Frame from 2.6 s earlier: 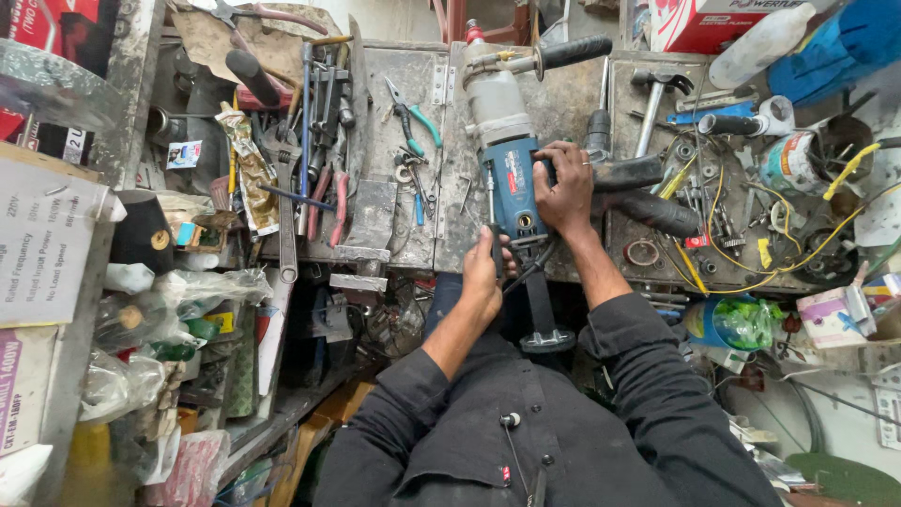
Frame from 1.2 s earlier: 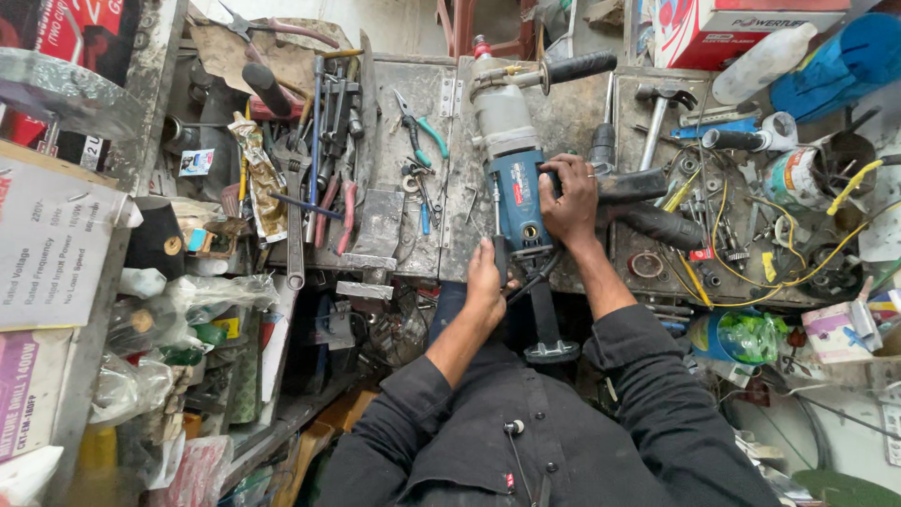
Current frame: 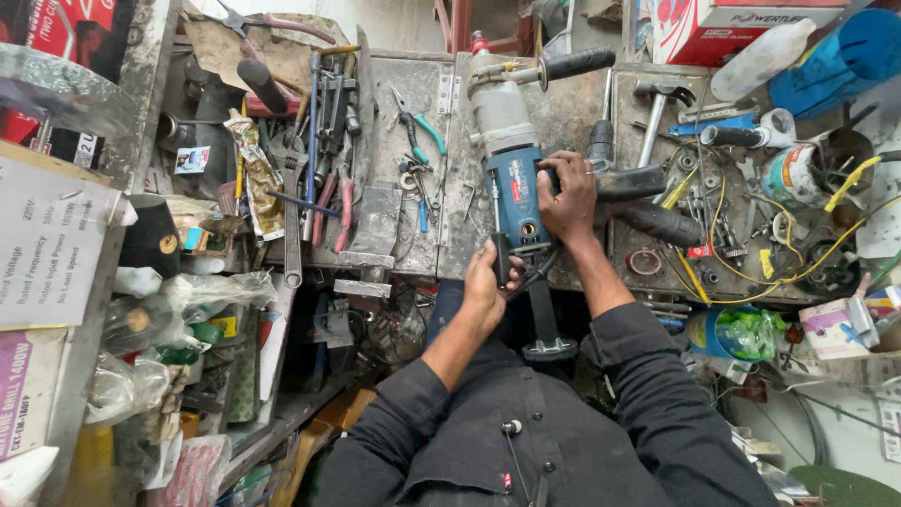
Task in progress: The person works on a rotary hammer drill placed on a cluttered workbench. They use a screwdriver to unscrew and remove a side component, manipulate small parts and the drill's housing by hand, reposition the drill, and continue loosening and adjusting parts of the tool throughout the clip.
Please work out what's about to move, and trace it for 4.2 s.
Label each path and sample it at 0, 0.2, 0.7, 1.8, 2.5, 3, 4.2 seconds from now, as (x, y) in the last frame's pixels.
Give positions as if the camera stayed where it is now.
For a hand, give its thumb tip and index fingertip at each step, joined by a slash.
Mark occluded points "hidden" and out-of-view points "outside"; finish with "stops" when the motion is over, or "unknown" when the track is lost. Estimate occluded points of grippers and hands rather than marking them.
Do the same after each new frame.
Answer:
left hand: (491, 242)/(502, 249) (511, 250)/(501, 248) (486, 247)/(498, 248) (498, 249)/(501, 253) (482, 247)/(502, 254) stops

